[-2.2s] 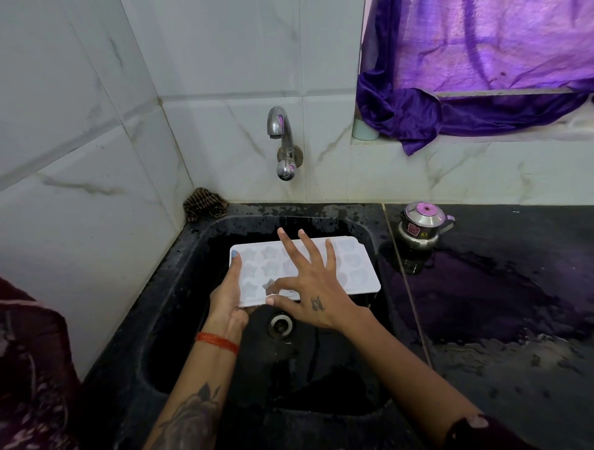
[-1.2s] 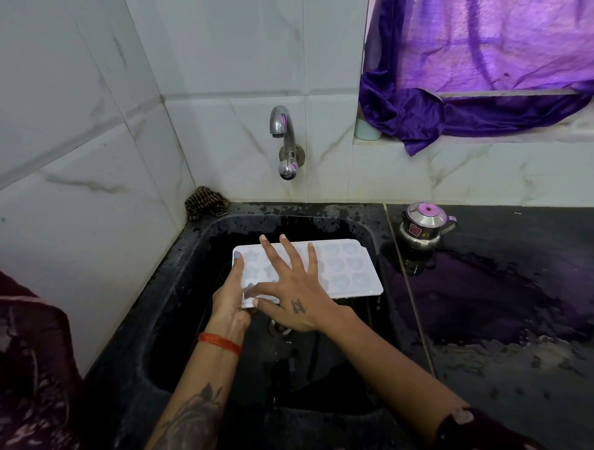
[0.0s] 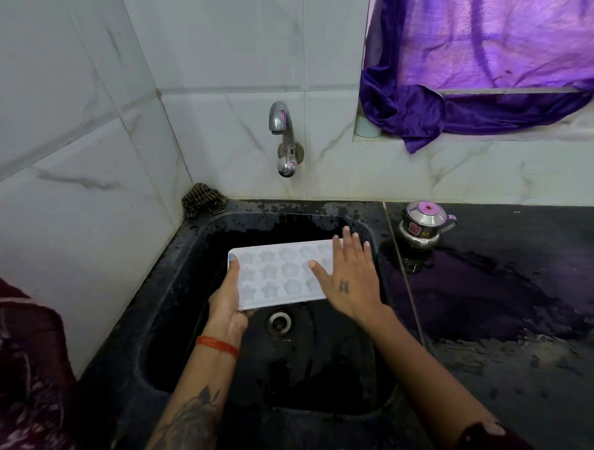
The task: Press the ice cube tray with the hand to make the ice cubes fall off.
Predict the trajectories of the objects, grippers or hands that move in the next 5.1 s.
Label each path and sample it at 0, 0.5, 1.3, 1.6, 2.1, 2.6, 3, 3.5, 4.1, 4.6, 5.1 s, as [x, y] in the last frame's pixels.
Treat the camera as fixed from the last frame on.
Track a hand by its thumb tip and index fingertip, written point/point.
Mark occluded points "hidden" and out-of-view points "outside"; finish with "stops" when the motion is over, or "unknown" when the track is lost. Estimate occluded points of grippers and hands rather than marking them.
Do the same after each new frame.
white ice cube tray: [302, 273] [302, 272] [294, 270] [293, 270] [291, 269] [297, 263] [301, 260] [299, 256] [297, 253] stops
left hand: [243, 253]/[255, 266] [226, 251]/[254, 268] [223, 252]/[249, 265] [223, 250]/[246, 265] [221, 253]/[246, 265] [245, 281]/[252, 279] [247, 285]/[252, 287] [250, 289]/[252, 289] [250, 287]/[252, 288] [251, 287]/[250, 286] [247, 287]/[245, 286]
right hand: [311, 259]/[337, 233] [271, 269]/[293, 237] [273, 303]/[260, 274] [321, 275]/[315, 248] [342, 268]/[345, 261] [349, 254]/[352, 245] [347, 246]/[348, 236] [346, 238]/[347, 229] [342, 238]/[340, 229] [339, 238]/[337, 230] [338, 238]/[336, 232]

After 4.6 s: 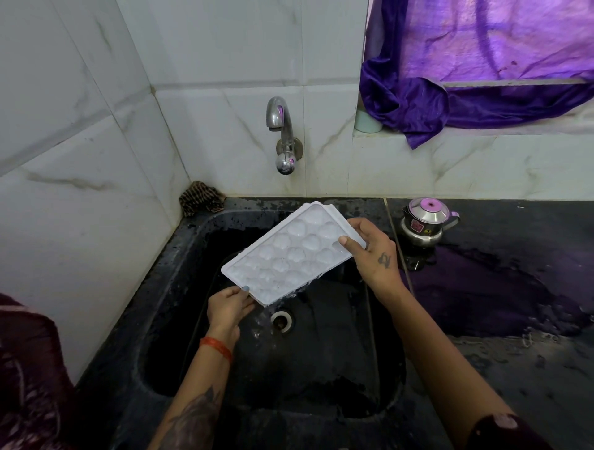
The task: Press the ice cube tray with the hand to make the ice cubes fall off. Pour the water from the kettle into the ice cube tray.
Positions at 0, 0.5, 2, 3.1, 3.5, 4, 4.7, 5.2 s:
white ice cube tray: [294, 252] [292, 251] [283, 250] [378, 286] [448, 307] [489, 331] stops
left hand: [250, 288]/[250, 286] [246, 287]/[244, 286] [238, 277]/[238, 275] [311, 292]/[310, 285] [378, 307]/[373, 299] [419, 327]/[412, 318] [418, 322]/[398, 311] [429, 261]/[397, 247]
right hand: [340, 237]/[338, 230] [339, 238]/[336, 231] [337, 240]/[338, 236] [437, 285]/[436, 284] [512, 315]/[508, 312] [551, 341]/[547, 338] [550, 330]/[551, 336] [516, 259]/[518, 261]

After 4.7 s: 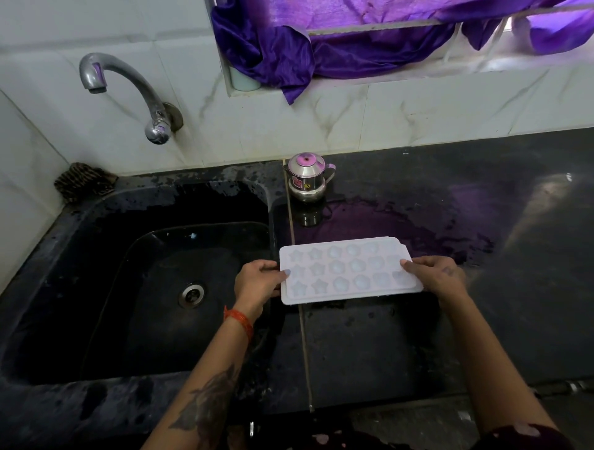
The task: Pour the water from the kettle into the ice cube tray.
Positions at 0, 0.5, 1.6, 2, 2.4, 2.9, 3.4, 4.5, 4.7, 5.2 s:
small steel kettle with lid: [307, 176] [307, 176] [308, 176] [312, 181] [325, 201] [332, 232] [332, 242] [335, 240] [340, 233] [357, 234]
left hand: [288, 272]/[277, 265] [295, 214]/[272, 204] [313, 186]/[298, 173] [314, 192]/[298, 176] [328, 212]/[312, 195] [337, 241]/[322, 233] [335, 254]/[326, 245] [338, 251]/[327, 241] [347, 244]/[331, 233] [369, 243]/[354, 238]
right hand: [401, 260]/[405, 264] [370, 201]/[379, 202] [314, 168]/[327, 180] [320, 167]/[330, 186] [337, 185]/[347, 202] [343, 212]/[356, 231] [337, 219]/[355, 238] [339, 216]/[355, 234] [349, 212]/[364, 230] [360, 209]/[378, 224]

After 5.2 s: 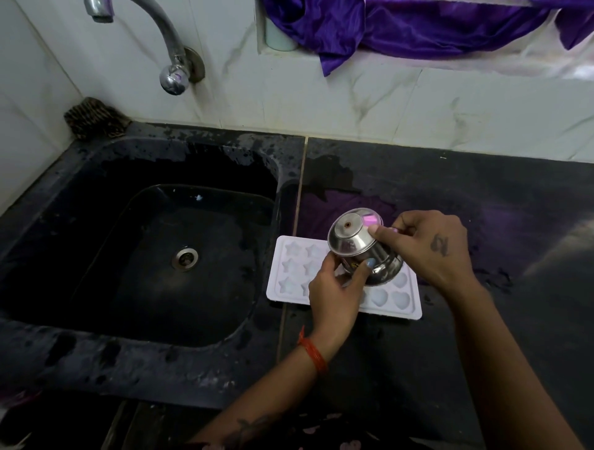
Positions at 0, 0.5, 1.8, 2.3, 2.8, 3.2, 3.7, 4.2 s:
small steel kettle with lid: [363, 245] [365, 250] [391, 250] [393, 249] [400, 248] [417, 252] [419, 253] [430, 248]
left hand: [373, 259]/[358, 248] [373, 263]/[360, 257] [399, 263]/[386, 257] [399, 262]/[389, 257] [409, 261]/[392, 252] [423, 266]/[411, 262] [424, 265]/[412, 261] [439, 260]/[418, 250]
right hand: [372, 220]/[388, 240] [369, 222]/[387, 242] [397, 225]/[415, 245] [395, 222]/[417, 242] [416, 229]/[427, 247] [427, 227]/[442, 248] [424, 226]/[444, 245] [446, 225]/[460, 244]

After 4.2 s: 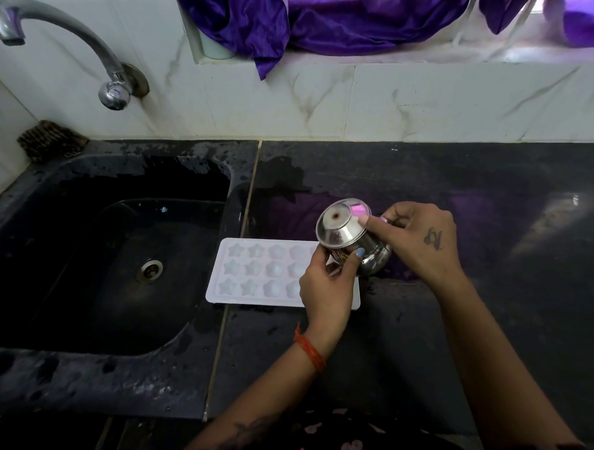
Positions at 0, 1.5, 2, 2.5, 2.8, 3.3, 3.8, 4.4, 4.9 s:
small steel kettle with lid: [352, 236] [377, 239] [390, 245] [390, 245] [391, 243] [359, 243] [283, 253] [256, 252] [264, 251]
left hand: [362, 247]/[347, 240] [387, 250]/[377, 243] [394, 260]/[390, 255] [395, 260]/[390, 256] [398, 257]/[387, 251] [372, 265]/[350, 242] [297, 271]/[276, 254] [272, 265]/[264, 254] [279, 270]/[266, 250]
right hand: [360, 212]/[376, 229] [386, 216]/[400, 232] [389, 220]/[406, 235] [388, 223]/[408, 235] [398, 220]/[411, 235] [366, 218]/[384, 234] [279, 230]/[298, 239] [241, 228]/[264, 236] [260, 229]/[278, 241]

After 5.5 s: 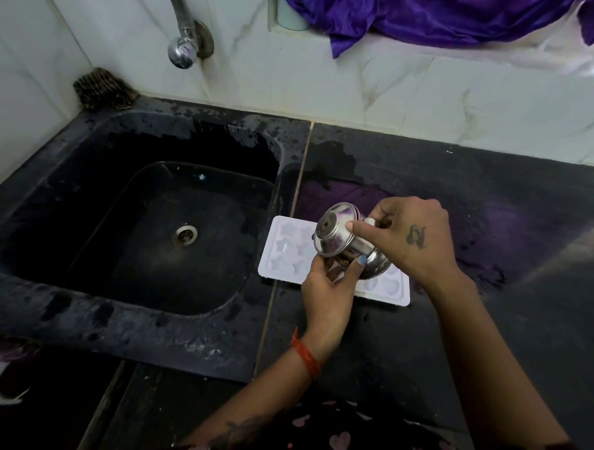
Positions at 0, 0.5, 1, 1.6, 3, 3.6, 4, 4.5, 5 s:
small steel kettle with lid: [349, 239] [356, 241] [368, 239] [387, 249] [413, 248] [417, 249] [434, 253] stops
left hand: [361, 258]/[344, 247] [369, 258]/[356, 248] [382, 259]/[358, 238] [409, 266]/[382, 258] [431, 263]/[409, 257] [425, 267]/[409, 256] [441, 272]/[426, 261] stops
right hand: [347, 216]/[367, 228] [350, 217]/[372, 229] [378, 219]/[392, 232] [385, 226]/[407, 238] [413, 226]/[431, 238] [424, 230]/[440, 243] [443, 235]/[459, 248] [439, 237]/[457, 251] [445, 240]/[461, 251]

